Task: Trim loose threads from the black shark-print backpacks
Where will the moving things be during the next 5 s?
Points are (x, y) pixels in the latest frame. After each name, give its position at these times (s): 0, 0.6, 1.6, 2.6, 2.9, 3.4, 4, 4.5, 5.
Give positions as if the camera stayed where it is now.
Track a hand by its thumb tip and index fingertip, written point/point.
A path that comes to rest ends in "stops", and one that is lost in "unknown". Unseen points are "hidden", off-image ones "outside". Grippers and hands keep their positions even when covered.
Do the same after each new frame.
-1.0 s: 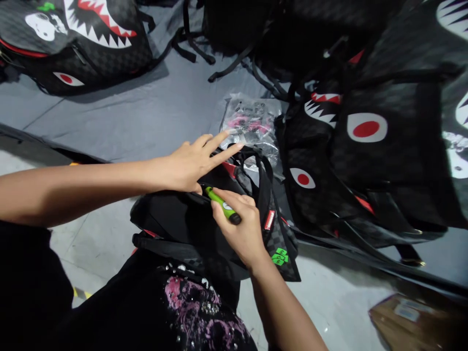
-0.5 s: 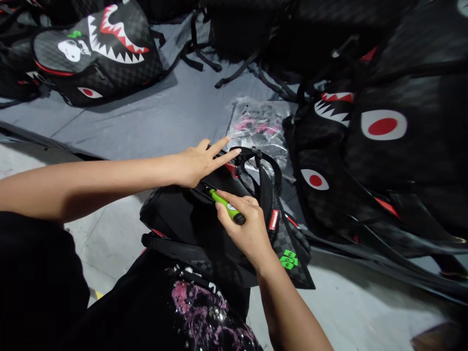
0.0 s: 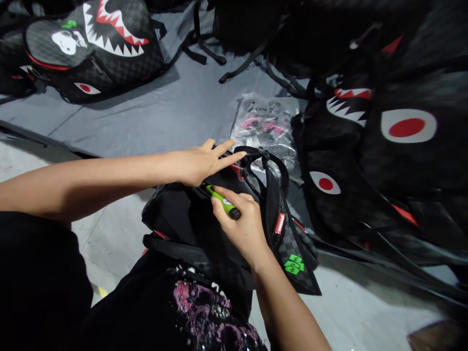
green pen-shaped tool: (223, 202) (218, 200) (220, 198) (277, 168) (269, 164) (269, 162) (219, 200) (239, 196) (228, 187)
black shark-print backpack: (223, 219) (216, 215) (219, 216) (224, 212) (225, 211) (224, 214) (187, 235) (182, 229) (191, 228)
right hand: (213, 198)/(208, 189) (210, 195)/(205, 187) (209, 193)/(204, 186) (266, 177)/(258, 171) (264, 165)/(271, 151) (271, 164)/(266, 163) (217, 198)/(205, 192) (202, 198)/(200, 201) (191, 193)/(187, 191)

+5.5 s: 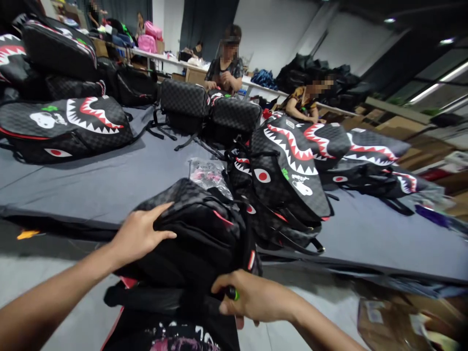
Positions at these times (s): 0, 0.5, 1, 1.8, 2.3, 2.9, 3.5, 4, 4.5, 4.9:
green pen-shaped tool: (232, 292) (277, 236) (309, 195) (427, 292) (253, 281) (212, 226) (251, 237) (255, 229) (250, 224) (249, 225)
black shark-print backpack: (190, 249) outside (221, 81) (207, 73) (207, 73) (207, 73) hidden hidden hidden hidden
black shark-print backpack: (287, 171) (287, 171) (288, 177) (243, 196) (174, 193) (193, 217) (183, 213) (174, 209) stops
right hand: (219, 295)/(209, 282) (232, 111)/(228, 85) (303, 188)/(302, 181) (387, 244)/(384, 283) (239, 267)/(232, 264) (206, 232)/(203, 214) (244, 232)/(250, 227) (249, 221)/(244, 223) (243, 216)/(238, 219) (239, 217)/(236, 220)

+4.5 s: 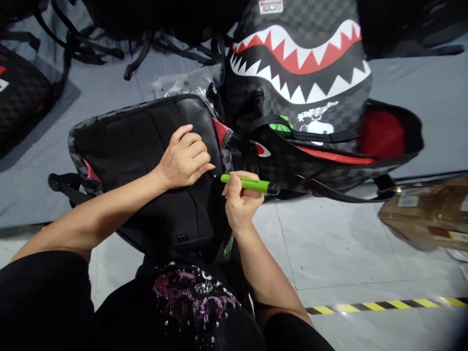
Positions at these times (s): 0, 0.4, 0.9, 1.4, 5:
black shark-print backpack: (152, 175) (153, 175) (153, 173) (152, 174) (156, 196)
left hand: (215, 169)/(204, 162) (213, 171)/(204, 165) (212, 168)/(203, 165) (210, 168)/(203, 164) (200, 154)/(197, 149)

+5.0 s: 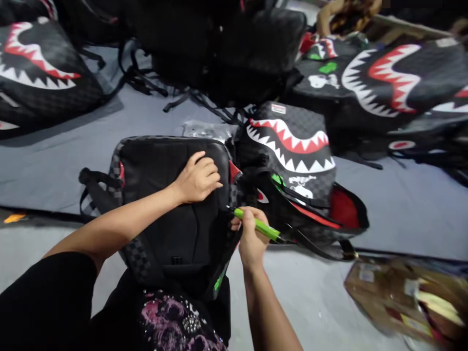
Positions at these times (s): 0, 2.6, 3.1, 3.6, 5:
green pen-shaped tool: (257, 225) (206, 232) (209, 233) (213, 226) (218, 225)
black shark-print backpack: (175, 210) (169, 244) (171, 246) (171, 239) (175, 233)
left hand: (221, 184)/(216, 179) (180, 202)/(203, 175) (187, 205)/(202, 171) (190, 202)/(220, 173) (195, 200)/(222, 181)
right hand: (250, 206)/(244, 210) (188, 235)/(196, 222) (198, 233)/(194, 223) (204, 226)/(198, 217) (209, 225)/(203, 216)

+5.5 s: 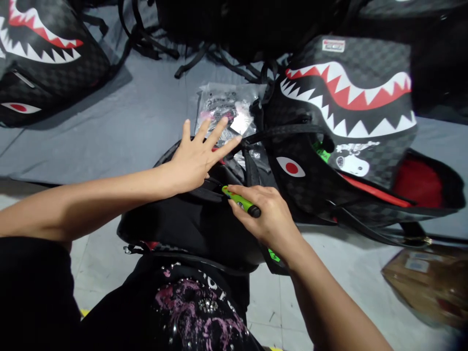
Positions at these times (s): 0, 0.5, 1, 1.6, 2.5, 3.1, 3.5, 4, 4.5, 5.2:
green pen-shaped tool: (242, 202) (225, 197) (221, 196) (224, 199) (223, 197) (221, 205) (186, 222) (185, 211) (169, 203) (170, 202)
black shark-print backpack: (196, 214) (202, 214) (198, 215) (197, 214) (198, 214) (198, 224) (199, 236) (196, 230) (190, 226) (190, 225)
left hand: (205, 173)/(240, 138) (205, 170)/(233, 136) (209, 167)/(233, 137) (208, 167)/(232, 138) (208, 166)/(231, 138) (177, 187)/(208, 134) (158, 193)/(180, 143) (150, 183)/(182, 145) (150, 179)/(178, 142) (151, 178)/(170, 142)
right hand: (231, 200)/(224, 192) (215, 194)/(212, 186) (212, 192)/(210, 186) (212, 191)/(212, 187) (212, 191)/(212, 188) (208, 197)/(207, 195) (172, 217)/(173, 213) (174, 209)/(172, 200) (162, 203)/(159, 193) (161, 200)/(159, 192)

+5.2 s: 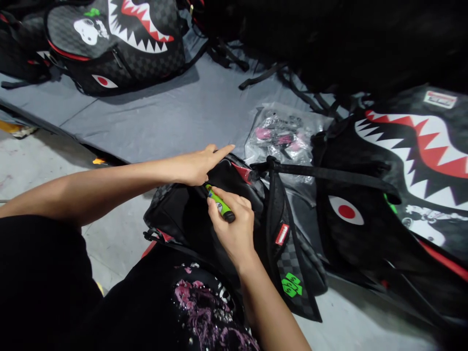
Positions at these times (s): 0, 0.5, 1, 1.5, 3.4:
green pen-shaped tool: (220, 204) (221, 202) (223, 204) (225, 205) (340, 206)
right hand: (212, 199)/(211, 190) (212, 199)/(211, 190) (214, 198)/(213, 189) (214, 197)/(213, 188) (319, 197)/(318, 198)

